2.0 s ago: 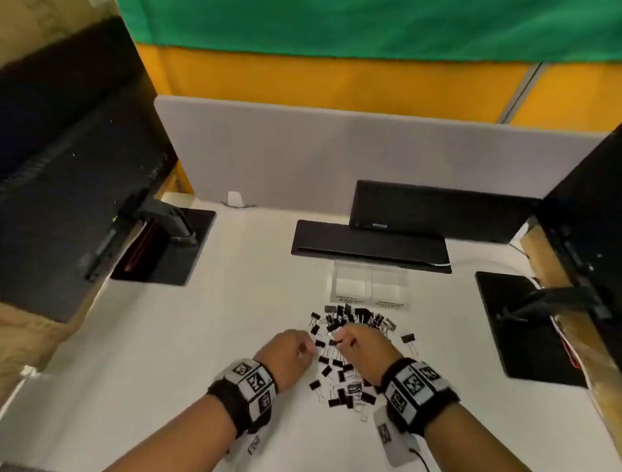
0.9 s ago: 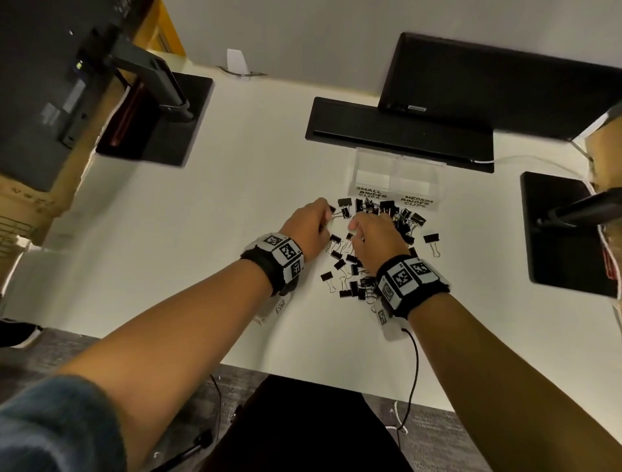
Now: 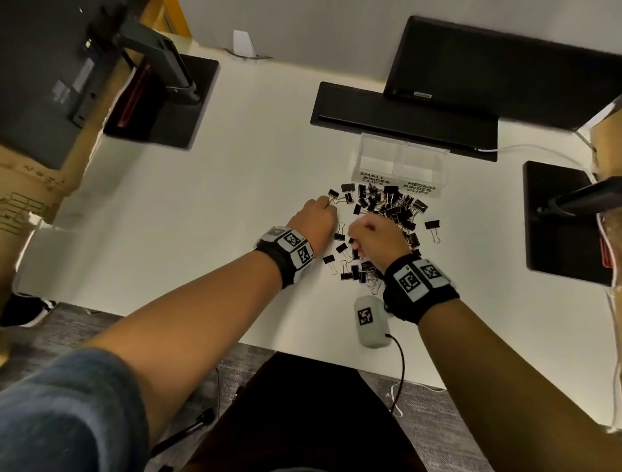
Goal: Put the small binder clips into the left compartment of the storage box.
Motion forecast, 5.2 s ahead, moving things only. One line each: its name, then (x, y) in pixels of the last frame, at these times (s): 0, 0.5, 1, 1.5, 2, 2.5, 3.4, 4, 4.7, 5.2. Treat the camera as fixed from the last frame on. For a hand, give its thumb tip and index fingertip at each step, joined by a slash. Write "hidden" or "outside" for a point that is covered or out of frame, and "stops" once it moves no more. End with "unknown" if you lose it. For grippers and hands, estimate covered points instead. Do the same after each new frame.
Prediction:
small black binder clip: hidden (341, 187) (357, 174) (374, 160) stops
small black binder clip: hidden hidden (404, 194) (374, 218) (347, 239) (372, 220) (381, 186) (387, 163) stops
small black binder clip: (328, 260) (328, 260) (328, 260) (328, 260) (328, 260) (328, 260) (328, 263) (335, 259) (381, 148) (393, 165)
left hand: (325, 223)/(327, 221) (346, 188)/(348, 185) (382, 159)/(390, 156) (340, 228)/(352, 221) (327, 233)/(326, 228) (315, 241)/(323, 240) (322, 275)/(331, 260) (326, 257)/(329, 254) (382, 149)/(380, 147) (370, 210)/(367, 211)
right hand: (352, 228)/(347, 232) (344, 242)/(344, 239) (387, 196)/(384, 188) (382, 178)/(372, 169) (346, 239)/(344, 232) (373, 214)/(358, 212) (349, 222)/(348, 215) (396, 149)/(392, 138) (379, 217)/(368, 213) (403, 223)/(400, 212)

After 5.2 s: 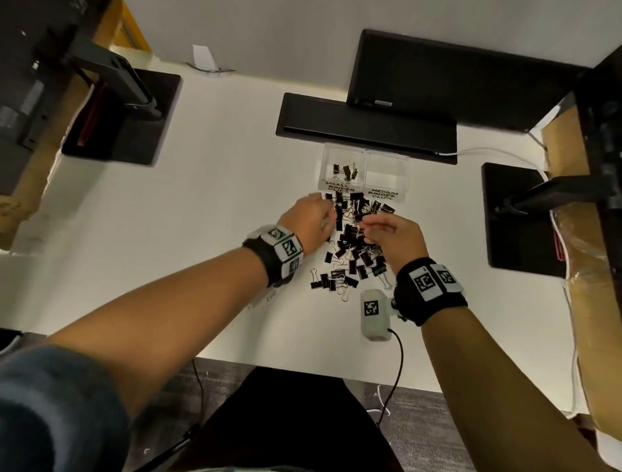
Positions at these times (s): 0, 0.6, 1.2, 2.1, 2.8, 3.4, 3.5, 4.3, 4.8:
small black binder clip: (299, 205) (299, 205) (299, 205) (299, 205) (300, 204) (345, 161) hidden hidden hidden
small black binder clip: hidden (364, 232) (356, 166) (353, 173) (353, 173) hidden hidden hidden hidden
small black binder clip: hidden hidden hidden (346, 232) (362, 205) (377, 178) (379, 168) hidden hidden
left hand: (335, 218)/(333, 219) (309, 225)/(313, 223) (322, 242)/(318, 252) (322, 255)/(312, 247) (291, 216)/(296, 209) (339, 159)/(347, 155) (340, 159)/(348, 152) (298, 218)/(293, 214) (280, 205)/(292, 204)
right hand: (367, 230)/(363, 220) (368, 236)/(364, 225) (369, 165)/(359, 158) (341, 232)/(338, 226) (335, 240)/(326, 233) (385, 181)/(378, 171) (387, 173)/(379, 161) (335, 219)/(333, 217) (337, 224)/(334, 231)

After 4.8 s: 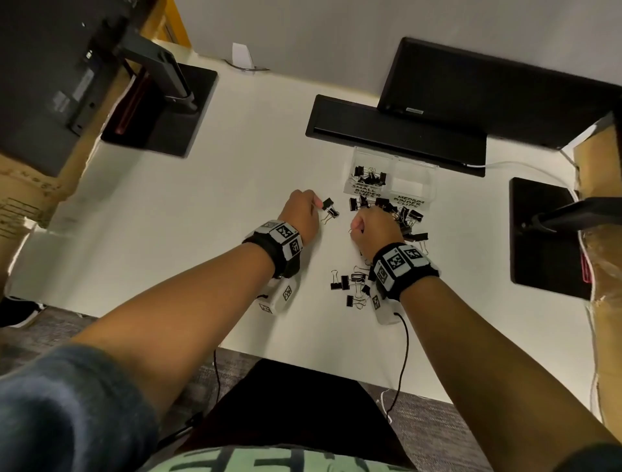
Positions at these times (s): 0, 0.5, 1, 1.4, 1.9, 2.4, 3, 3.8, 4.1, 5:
small black binder clip: (332, 213) (335, 207) (334, 206) (327, 221) (315, 242) hidden hidden hidden hidden hidden
small black binder clip: hidden hidden hidden hidden hidden hidden (350, 273) (412, 205) (401, 161) hidden
left hand: (307, 205)/(317, 204) (326, 208)/(325, 195) (336, 204)/(331, 196) (335, 215)/(330, 208) (317, 226)/(329, 238) (337, 289)/(343, 275) (326, 242)/(322, 250) (375, 154)/(381, 155) (360, 164)/(369, 167) (345, 232)/(342, 225)
right hand: (362, 228)/(357, 234) (359, 235)/(354, 217) (400, 218)/(395, 203) (367, 257)/(360, 259) (344, 293)/(345, 272) (361, 258)/(364, 252) (345, 276)/(351, 267) (413, 206)/(401, 191) (397, 168)/(387, 155) (367, 215)/(369, 208)

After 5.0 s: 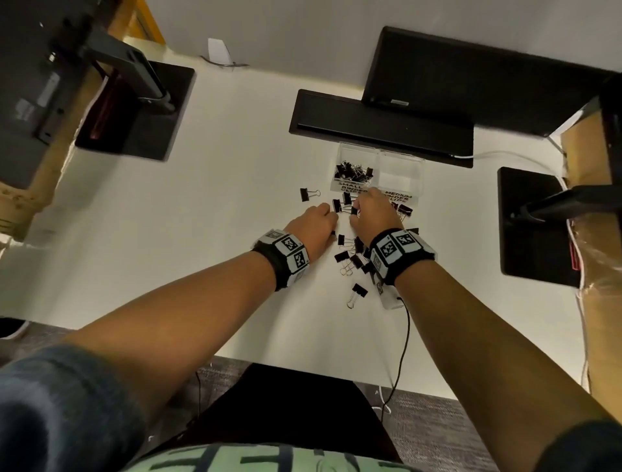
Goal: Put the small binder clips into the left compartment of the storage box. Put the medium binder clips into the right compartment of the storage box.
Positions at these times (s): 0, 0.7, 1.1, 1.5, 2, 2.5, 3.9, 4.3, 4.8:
small black binder clip: hidden hidden (417, 241) (411, 225) (403, 205) (395, 184) hidden hidden hidden
small black binder clip: hidden hidden hidden hidden hidden hidden hidden (408, 254) (406, 274)
left hand: (333, 231)/(330, 224) (319, 217)/(318, 224) (337, 233)/(338, 227) (334, 242)/(331, 235) (337, 239)/(342, 224) (336, 245)/(326, 233) (360, 237)/(354, 225) (361, 229)/(356, 222) (348, 249)/(348, 257)
right hand: (355, 213)/(357, 205) (364, 213)/(363, 215) (418, 231)/(408, 228) (370, 252)/(381, 254) (367, 248)/(369, 230) (378, 184)/(382, 192) (371, 238)/(374, 248) (410, 244)/(402, 246) (389, 273)/(391, 272)

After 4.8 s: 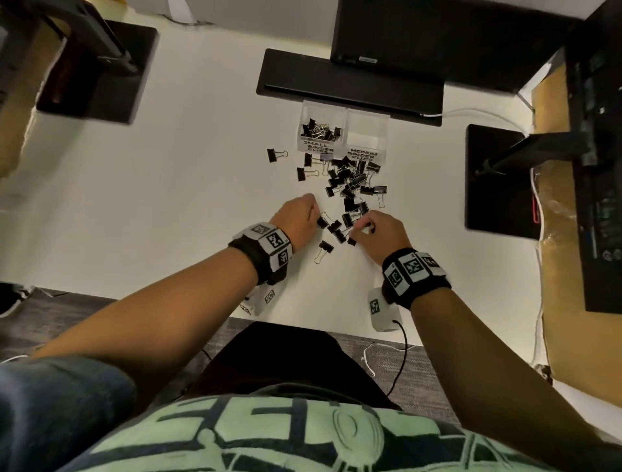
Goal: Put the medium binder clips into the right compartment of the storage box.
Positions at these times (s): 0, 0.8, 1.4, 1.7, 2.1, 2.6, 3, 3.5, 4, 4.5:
left hand: (311, 205)/(313, 214) (338, 216)/(334, 215) (332, 193)/(325, 185) (312, 192)/(307, 195) (294, 180)/(292, 189) (311, 121)/(311, 107) (326, 127)/(326, 120) (330, 172)/(328, 166) (304, 182)/(306, 181) (301, 159)/(307, 151)
right hand: (354, 229)/(356, 228) (377, 217)/(378, 216) (341, 199)/(351, 191) (352, 181)/(361, 197) (331, 118)/(318, 111) (318, 200)/(315, 192) (332, 200)/(331, 203) (350, 189)/(344, 196) (331, 197)/(329, 194) (347, 116)/(335, 110)

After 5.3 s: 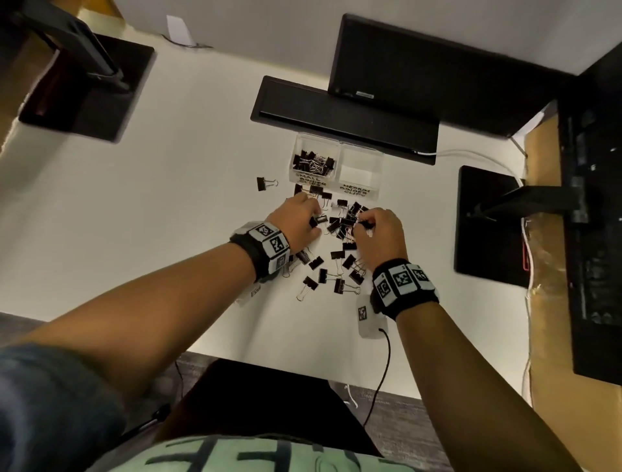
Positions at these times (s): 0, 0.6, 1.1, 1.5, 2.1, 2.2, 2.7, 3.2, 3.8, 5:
small black binder clip: (315, 221) (300, 220) (294, 214) hidden hidden hidden (314, 160) hidden hidden hidden
small black binder clip: hidden hidden hidden (343, 202) (343, 202) (343, 202) (341, 200) (328, 155) hidden hidden
left hand: (321, 228)/(319, 212) (299, 223)/(301, 212) (299, 214)/(302, 216) (299, 223)/(303, 222) (313, 232)/(306, 226) (315, 230)/(308, 225) (322, 157)/(320, 153) (301, 162)/(308, 156) (315, 212)/(334, 194) (296, 206)/(300, 196)
right hand: (359, 222)/(360, 215) (331, 225)/(332, 211) (333, 229)/(325, 219) (364, 213)/(354, 207) (355, 200)/(352, 203) (348, 198)/(353, 199) (338, 198)/(344, 198) (326, 140)/(322, 146) (365, 201)/(357, 204) (338, 222)/(336, 225)

